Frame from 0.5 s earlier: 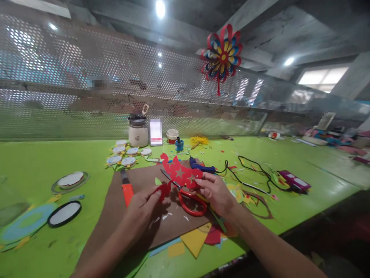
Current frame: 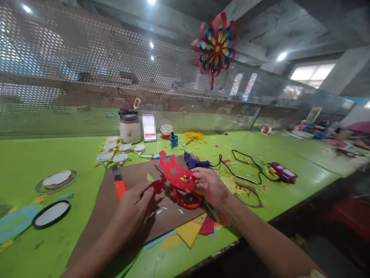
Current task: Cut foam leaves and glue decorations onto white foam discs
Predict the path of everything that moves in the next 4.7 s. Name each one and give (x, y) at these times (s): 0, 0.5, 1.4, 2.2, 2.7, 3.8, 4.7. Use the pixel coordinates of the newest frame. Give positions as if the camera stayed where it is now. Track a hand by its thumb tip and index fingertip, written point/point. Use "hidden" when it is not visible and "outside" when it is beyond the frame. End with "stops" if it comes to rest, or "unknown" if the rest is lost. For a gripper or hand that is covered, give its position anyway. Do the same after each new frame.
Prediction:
red foam sheet with star cutouts: (175, 174) (175, 168) (161, 171) (147, 166) (151, 167) (163, 176) (174, 194)
scissors with red and yellow handles: (179, 192) (179, 192) (178, 189) (197, 188) (196, 194) (200, 201) (206, 204)
right hand: (192, 175)/(190, 175) (185, 176)/(184, 178) (192, 193)/(188, 190) (210, 205)/(191, 191) (207, 213)/(192, 196) (208, 217)/(194, 204) (211, 222)/(199, 201)

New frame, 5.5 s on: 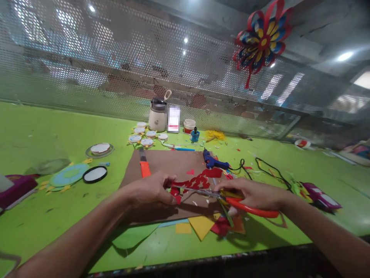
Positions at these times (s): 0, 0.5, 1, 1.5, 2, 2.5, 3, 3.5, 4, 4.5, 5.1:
red foam sheet with star cutouts: (197, 183) (197, 179) (187, 176) (187, 176) (184, 170) outside outside (118, 224) (134, 212) (109, 247) (128, 220)
small red foam piece: hidden hidden (164, 167) (166, 165) (165, 162) (122, 132) (105, 128) (108, 130) (112, 133) (114, 134) (116, 134)
light green foam leaf: hidden hidden (169, 165) (170, 160) (150, 145) (125, 125) (107, 120) (111, 123) hidden hidden hidden
scissors with red and yellow handles: (225, 198) (226, 196) (217, 182) (209, 171) (214, 178) stops
left hand: (179, 204)/(181, 196) (178, 202)/(180, 196) (171, 172)/(166, 169) (175, 169)/(169, 171) (173, 163)/(168, 165) (127, 132)/(124, 131) (109, 126)/(101, 126) (113, 130)/(108, 128) (118, 132)/(114, 132) (119, 133)/(116, 133) (122, 133)/(118, 133)
right hand: (228, 217)/(213, 195) (227, 212)/(213, 195) (211, 188)/(211, 184) (210, 175)/(212, 170) (187, 178)/(186, 181) outside outside/(116, 277) (138, 237)/(130, 233) (148, 201)/(146, 204) (132, 239)/(129, 236) (150, 221)/(146, 213)

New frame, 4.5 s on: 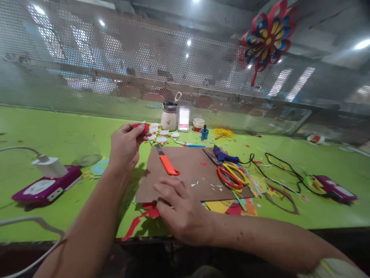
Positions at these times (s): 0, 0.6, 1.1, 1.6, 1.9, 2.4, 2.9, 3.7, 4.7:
red foam sheet with star cutouts: (149, 212) (157, 197) (156, 200) (164, 199) stops
small red foam piece: (142, 128) (144, 128) (157, 135) (194, 157) (201, 157) (207, 159) (195, 163) (204, 167) (203, 168)
light green foam leaf: hidden hidden hidden (198, 150) (203, 149) (205, 151) (210, 159) (206, 163) (204, 164)
large brown foam sheet: (190, 175) (194, 171) (191, 170) (198, 168) stops
left hand: (146, 127)/(143, 127) (148, 128)/(145, 128) (160, 133)/(159, 133) (198, 154)/(198, 156) (206, 153)/(205, 158) (211, 160)/(210, 161) (200, 161)/(197, 159) (206, 166)/(202, 163) (209, 168)/(200, 165)
right hand: (163, 209)/(159, 208) (173, 199)/(169, 194) (177, 221)/(175, 218) (200, 156)/(200, 160) (202, 156)/(205, 160) (208, 148)/(205, 154) (214, 151)/(214, 155) (208, 157)/(209, 160) (207, 159)/(209, 161)

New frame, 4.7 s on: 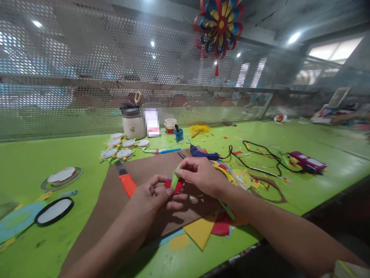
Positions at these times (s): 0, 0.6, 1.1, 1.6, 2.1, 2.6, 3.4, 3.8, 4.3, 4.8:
small red foam piece: (174, 186) (169, 182) (169, 181) (171, 180) (173, 181) (171, 180) (144, 162) (141, 161) (140, 160) (151, 164)
light green foam leaf: (175, 181) (171, 173) (172, 171) (174, 173) (174, 173) (173, 171) (142, 152) (140, 155) (139, 153) (151, 155)
scissors with red and yellow handles: (219, 170) (219, 170) (219, 170) (219, 170) (219, 170) (219, 170) (201, 171) (200, 171) (181, 176) (174, 183)
left hand: (180, 186)/(171, 181) (178, 182)/(169, 182) (177, 181)/(178, 183) (180, 183)/(175, 186) (181, 186)/(177, 189) (179, 183)/(175, 188) (149, 166)/(149, 167) (148, 164)/(145, 167) (146, 165)/(143, 165) (156, 170)/(155, 172)
right hand: (176, 172)/(179, 176) (172, 182)/(175, 182) (170, 184)/(176, 180) (175, 171)/(178, 175) (175, 170)/(179, 175) (182, 157)/(182, 167) (205, 167)/(205, 168) (208, 175)/(207, 171) (190, 180)/(190, 175) (207, 159)/(202, 156)

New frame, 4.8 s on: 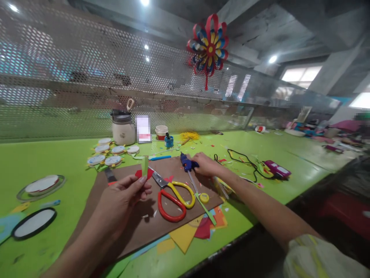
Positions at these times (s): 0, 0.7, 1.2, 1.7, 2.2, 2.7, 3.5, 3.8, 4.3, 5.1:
small red foam piece: (144, 175) (144, 177) (145, 177) (161, 188) (166, 195) (153, 187) (154, 189) stops
light green foam leaf: (145, 166) (143, 169) (146, 171) (158, 181) (164, 185) (146, 175) stops
blue hot glue gun: (187, 163) (197, 150) (184, 165) (187, 163) (179, 173) (182, 178) (179, 180) (180, 180) stops
left hand: (149, 180)/(147, 182) (149, 180)/(148, 184) (150, 181)/(148, 182) (161, 188)/(157, 194) (166, 189)/(164, 197) (152, 183)/(153, 192) (155, 183)/(154, 195) stops
right hand: (196, 168)/(191, 165) (196, 157)/(192, 157) (189, 173)/(186, 183) (190, 172)/(181, 168) (181, 183)/(175, 181) (188, 187)/(184, 189) (185, 189)/(188, 195) (185, 189)/(187, 195) (186, 192)/(188, 196) (187, 191)/(192, 197)

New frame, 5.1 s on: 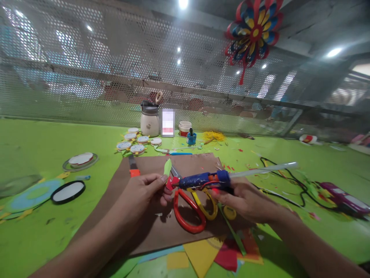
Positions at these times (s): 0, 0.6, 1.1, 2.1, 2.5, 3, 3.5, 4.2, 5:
small red foam piece: (172, 184) (173, 187) (171, 182) (174, 181) (175, 181) (180, 187) stops
light green foam leaf: (168, 168) (171, 170) (167, 167) (170, 166) (171, 165) (176, 173) (183, 173) (179, 182) (180, 179)
blue hot glue gun: (206, 181) (207, 178) (207, 181) (206, 162) (210, 163) (218, 166) stops
right hand: (211, 194)/(215, 203) (210, 193)/(211, 202) (212, 195)/(218, 203) (211, 170)/(208, 164) (187, 157)/(184, 161) (177, 170)/(181, 172) (185, 168)/(189, 171) (178, 178)/(185, 179) (178, 177)/(184, 178)

